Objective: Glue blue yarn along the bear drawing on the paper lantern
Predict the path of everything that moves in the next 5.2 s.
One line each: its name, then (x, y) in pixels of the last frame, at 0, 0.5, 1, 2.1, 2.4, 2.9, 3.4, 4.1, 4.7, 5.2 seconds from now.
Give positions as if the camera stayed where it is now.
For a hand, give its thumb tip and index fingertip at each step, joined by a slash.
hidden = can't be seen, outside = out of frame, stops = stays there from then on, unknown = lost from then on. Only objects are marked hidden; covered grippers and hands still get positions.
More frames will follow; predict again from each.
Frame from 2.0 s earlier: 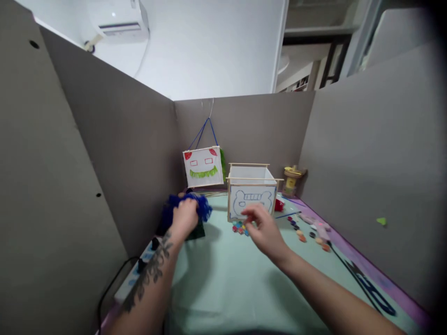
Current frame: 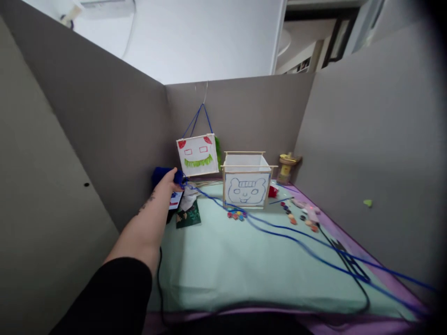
bundle of blue yarn: (166, 178) (176, 214) (176, 214) (179, 216) (183, 198) (221, 176) (224, 178) (237, 173) (239, 188) (283, 201)
left hand: (179, 167)/(181, 169) (232, 236)/(233, 223) (228, 245)/(235, 249) (174, 220)/(184, 206) (162, 193)/(159, 181) (206, 175)/(205, 169) (223, 146)/(223, 142) (210, 157)/(212, 156) (205, 148)/(219, 152) (237, 188)/(237, 173)

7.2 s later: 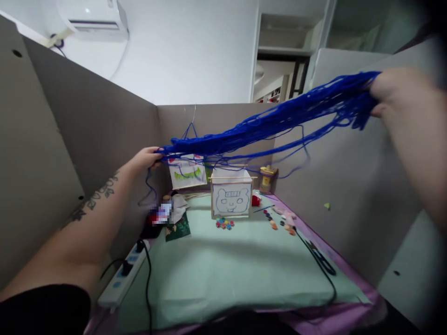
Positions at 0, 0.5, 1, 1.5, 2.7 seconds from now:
bundle of blue yarn: (265, 126) (294, 120) (243, 204) (241, 146) (194, 223)
left hand: (163, 153)/(164, 148) (163, 182)/(161, 184) (238, 165)/(238, 148) (191, 140)/(188, 133) (164, 164)/(161, 166)

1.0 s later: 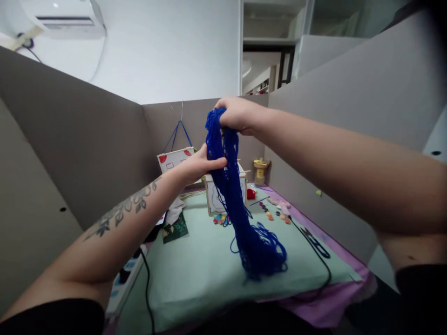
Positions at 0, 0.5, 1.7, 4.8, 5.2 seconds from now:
bundle of blue yarn: (236, 200) (230, 141) (189, 223) (185, 232) (185, 232)
left hand: (227, 161)/(227, 144) (178, 139)/(174, 132) (154, 166)/(151, 168) (234, 263)/(241, 254) (191, 247)/(197, 247)
right hand: (210, 125)/(212, 121) (302, 104)/(297, 104) (234, 215)/(230, 207) (372, 249)/(375, 262) (312, 240)/(316, 236)

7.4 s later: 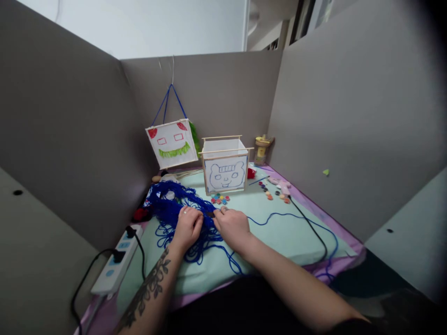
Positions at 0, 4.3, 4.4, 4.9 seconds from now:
bundle of blue yarn: (178, 216) (178, 216) (178, 216) (171, 196)
dark thread snips: (213, 215) (299, 214) (305, 214) (349, 212)
left hand: (201, 217)/(203, 220) (264, 258)/(272, 257) (247, 240)/(251, 237) (165, 183)/(162, 183)
right hand: (216, 219)/(217, 215) (289, 210)/(289, 217) (294, 208)/(294, 213) (310, 207)/(317, 206)

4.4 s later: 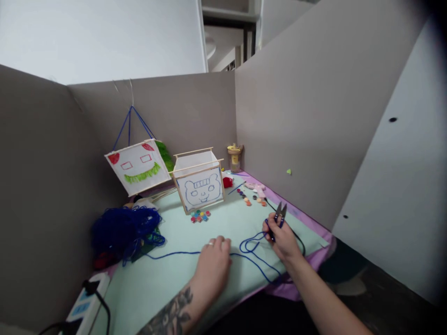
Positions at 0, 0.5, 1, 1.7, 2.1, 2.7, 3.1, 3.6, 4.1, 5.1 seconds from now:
bundle of blue yarn: (127, 233) (138, 232) (122, 235) (122, 235) (122, 235) (132, 231) (129, 232) stops
dark thread snips: (279, 219) (311, 211) (276, 220) (226, 234) (266, 214) (244, 229) (241, 235) (243, 235) (245, 227) hidden
left hand: (231, 260)/(235, 255) (132, 216)/(129, 216) (231, 270)/(237, 264) (202, 236)/(211, 233) (174, 238)/(178, 237) (141, 222)/(142, 221) (208, 246)/(212, 240) unknown
right hand: (268, 216)/(271, 219) (280, 212)/(287, 209) (261, 224)/(266, 220) (208, 250)/(220, 244) (256, 219)/(261, 219) (234, 240)/(235, 233) (231, 242)/(234, 236) (235, 240)/(237, 235) (237, 232)/(239, 226) (216, 217)/(215, 212)

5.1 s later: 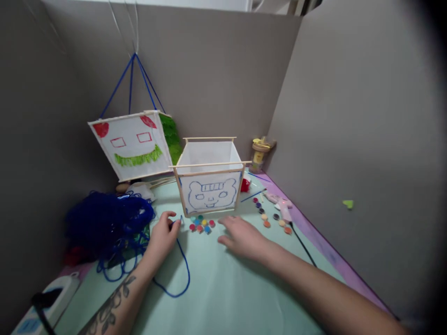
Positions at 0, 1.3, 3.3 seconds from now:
left hand: (181, 220)/(177, 218) (188, 227)/(185, 230) (180, 283)/(186, 273)
right hand: (222, 236)/(220, 225) (198, 228)/(201, 222) outside

